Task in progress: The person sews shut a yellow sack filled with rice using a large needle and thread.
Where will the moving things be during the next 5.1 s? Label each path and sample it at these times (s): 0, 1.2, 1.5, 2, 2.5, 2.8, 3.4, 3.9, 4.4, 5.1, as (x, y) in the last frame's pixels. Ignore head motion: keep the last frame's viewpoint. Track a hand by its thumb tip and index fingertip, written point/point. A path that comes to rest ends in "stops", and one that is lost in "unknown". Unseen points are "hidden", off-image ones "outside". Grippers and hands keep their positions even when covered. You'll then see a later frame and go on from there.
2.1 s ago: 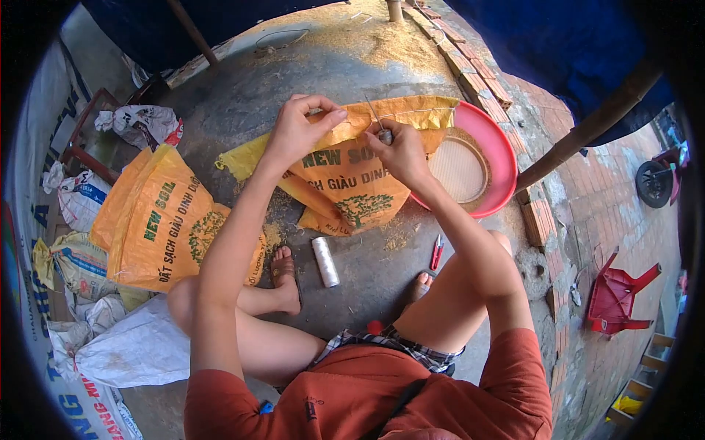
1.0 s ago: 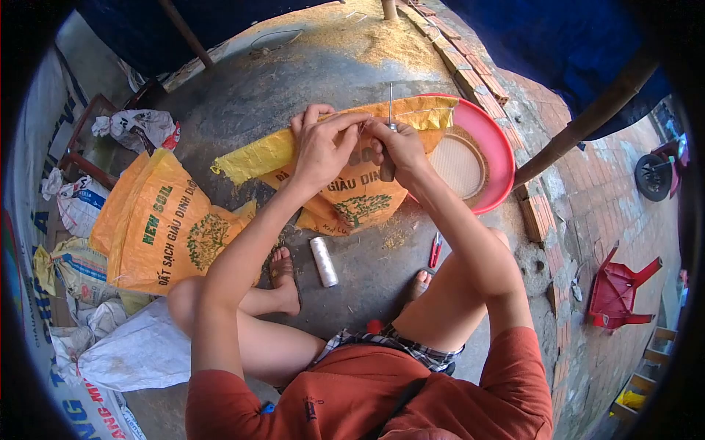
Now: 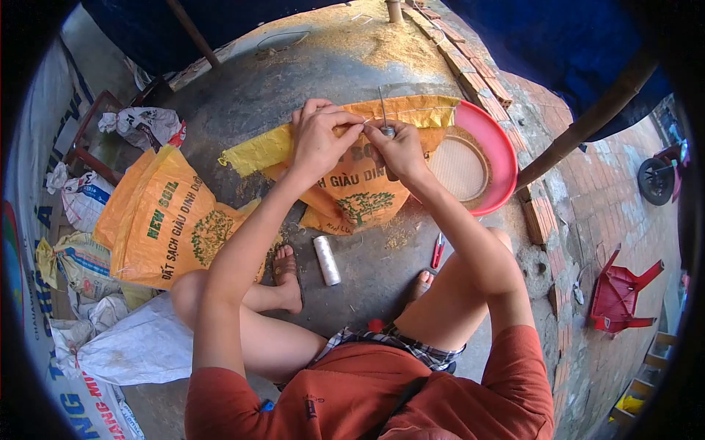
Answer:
large needle with wooden handle: (387, 130) (367, 161) (365, 162) (361, 156) (357, 146) (395, 115) (439, 95) (438, 95) (440, 96) (448, 102)
white sewing thread: (363, 122) (361, 131) (352, 121) (324, 93) (304, 88) (324, 98) (323, 104) hidden hidden (308, 99)
left hand: (359, 130)/(356, 121) (286, 53)/(300, 63) (362, 82)/(367, 105) (304, 73)/(303, 82) (278, 38)/(278, 49) (323, 88)/(317, 83) (310, 103)/(293, 109) (351, 110)/(328, 106) (315, 116)/(311, 117) (290, 108)/(283, 111)
right hand: (367, 127)/(364, 134) (360, 160)/(351, 147) (355, 163)/(348, 147) (348, 154)/(346, 146) (347, 148)/(344, 134) (381, 107)/(382, 84) (422, 93)/(433, 96) (422, 93)/(434, 95) (427, 94)/(438, 96) (435, 94)/(439, 94)

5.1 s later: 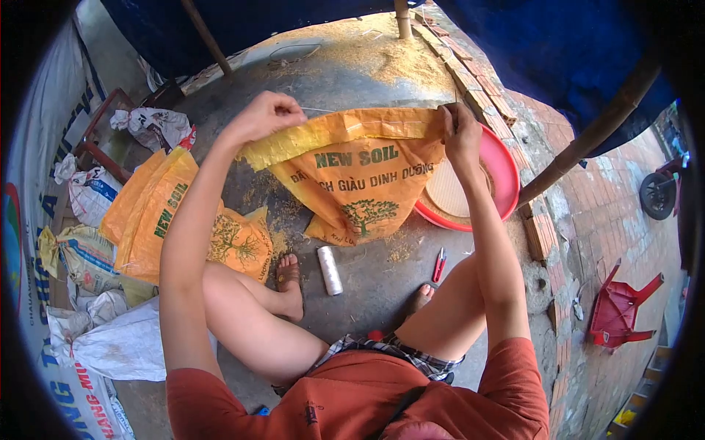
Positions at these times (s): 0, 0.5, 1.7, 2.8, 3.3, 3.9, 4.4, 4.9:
large needle with wooden handle: (454, 119) (410, 140) (364, 144) (399, 121) (369, 134) (347, 165) (352, 198) (349, 161)
white sewing thread: (322, 111) (320, 116) hidden (331, 185) (351, 139) (345, 137) (336, 161) (348, 139)
left hand: (304, 119)/(297, 121) (266, 97)/(254, 87) (283, 131)/(294, 118) (346, 126)/(342, 108) (332, 126)/(332, 118) (322, 128)/(328, 125) stops
right hand: (442, 111)/(446, 111) (399, 131)/(397, 124) (359, 146)/(355, 110) (386, 117)/(397, 114) (366, 143)/(369, 122) (338, 173)/(339, 151) (345, 216)/(325, 200) (344, 163)/(340, 170)

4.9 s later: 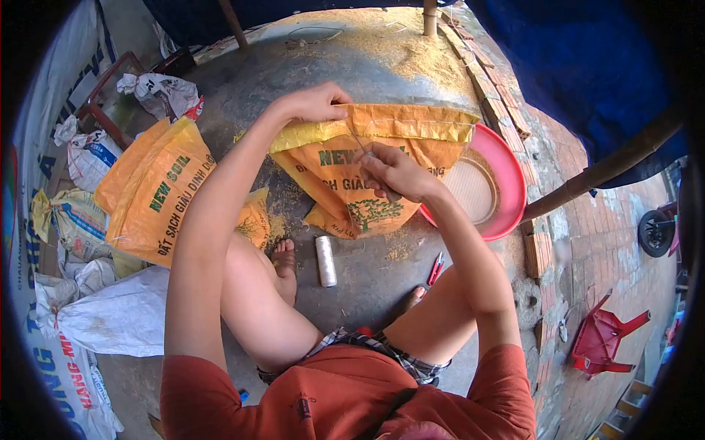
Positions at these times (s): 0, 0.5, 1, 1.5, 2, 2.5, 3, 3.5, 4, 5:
white sewing thread: (368, 132) (365, 131) (364, 126) (364, 131) (364, 135) (359, 119) (361, 112) (357, 110) (356, 109) (352, 119)
left hand: (345, 117)/(351, 112) (341, 116)/(348, 112) (349, 117)/(350, 109) (374, 122)/(373, 109) (378, 80)/(384, 118) (365, 72)/(382, 111) (355, 107)/(349, 118) (349, 103)/(345, 104) (347, 102)/(345, 102) (345, 113)/(339, 117)
right hand: (362, 158)/(356, 165) (364, 152)/(358, 158) (368, 141)/(354, 145) (376, 124)/(369, 146) (363, 151)/(355, 156) (362, 150)/(351, 155) (368, 149)/(355, 152) (370, 146)/(355, 153) (368, 148)/(356, 156) (367, 153)/(361, 158)

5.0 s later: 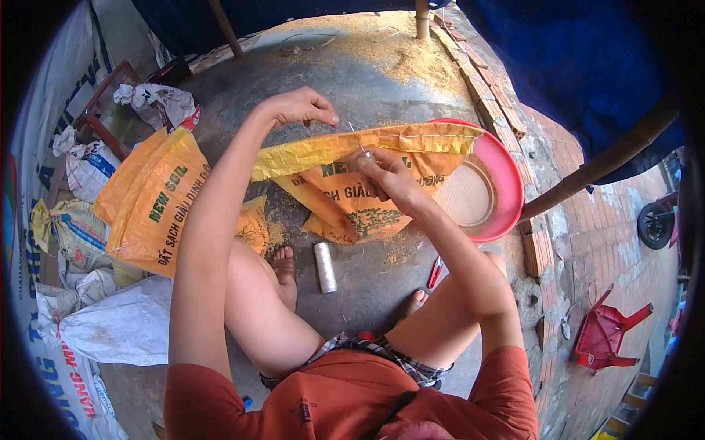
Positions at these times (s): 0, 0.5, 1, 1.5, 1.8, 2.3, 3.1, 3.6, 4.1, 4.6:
large needle with wooden handle: (367, 155) (368, 158) (373, 164) (373, 167) (381, 160) (376, 164) (390, 157) (373, 165) (370, 167) (380, 179)
white sewing thread: (346, 125) hidden hidden hidden hidden hidden hidden (369, 143) (365, 143) (370, 138)
left hand: (338, 120)/(333, 125) (325, 74)/(328, 84) (360, 139)/(350, 121) (353, 119)/(346, 110) (355, 127)/(347, 113) (356, 126)/(347, 113) (357, 128)/(358, 114) (358, 126)/(356, 115) (366, 124)/(355, 122) (345, 118)/(339, 114)
right hand: (361, 160)/(355, 164) (365, 152)/(353, 159) (370, 148)/(358, 156) (372, 152)/(357, 160) (384, 147)/(371, 155) (376, 151)/(364, 168) (387, 141)/(380, 157) (371, 159)/(372, 168) (362, 166)/(372, 173) (376, 164)/(370, 183)

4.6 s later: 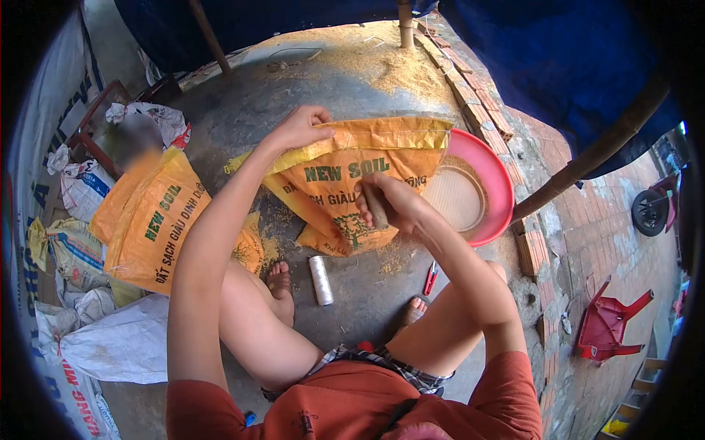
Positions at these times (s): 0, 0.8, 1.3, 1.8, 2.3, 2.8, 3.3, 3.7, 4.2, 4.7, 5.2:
large needle with wooden handle: (368, 191) (379, 157) (372, 157) (364, 150) (365, 148) (368, 150) (390, 142) (356, 166) (347, 193) (379, 180) (369, 162)
white sewing thread: (357, 152) (354, 152) (340, 151) (343, 148) (350, 146) (347, 151) (318, 115) (147, 252) (276, 151) (319, 127) (286, 118)
left hand: (332, 133)/(326, 129) (343, 150)/(328, 146) (325, 154)/(315, 158) (329, 153)/(322, 152) (341, 145)/(349, 147) (342, 162)/(347, 151) (291, 91)/(295, 100) (75, 219)/(114, 203) (348, 103)/(347, 122) (316, 121)/(307, 129) (249, 73)/(252, 82)
right hand: (363, 176)/(358, 195) (361, 166)/(363, 170) (359, 163)/(358, 160) (350, 156)/(355, 159) (352, 153)/(355, 154) (351, 154)/(349, 160) (371, 143)/(371, 140) (345, 169)/(343, 141) (341, 198)/(338, 186) (365, 186)/(363, 177) (355, 167)/(358, 165)

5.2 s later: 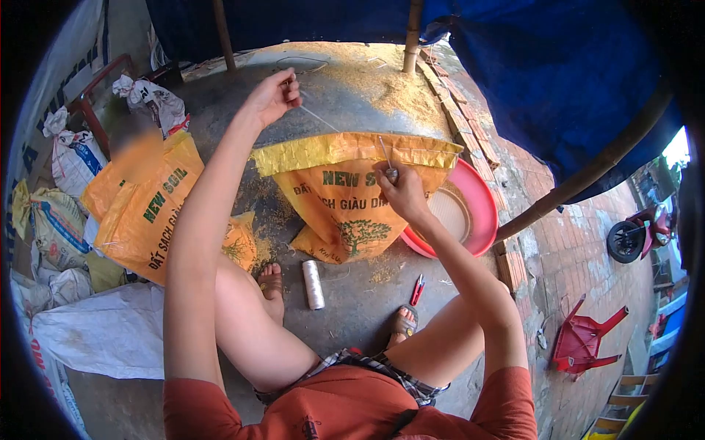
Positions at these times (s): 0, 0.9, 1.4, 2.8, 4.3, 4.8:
large needle with wooden handle: (390, 170) (408, 146) (410, 147) (425, 145) (359, 181) (364, 179)
white sewing thread: (319, 119) hidden hidden (330, 129) hidden hidden
left hand: (293, 69)/(294, 78) (355, 156)/(347, 149) (361, 166)/(344, 148) (320, 115)/(317, 121) (337, 144)/(337, 137) (347, 140)/(345, 135)
right hand: (378, 174)/(379, 172) (404, 151)/(408, 139) (404, 149)/(408, 140) (416, 142)/(421, 137) (350, 182)/(346, 183) (359, 165)/(349, 169)

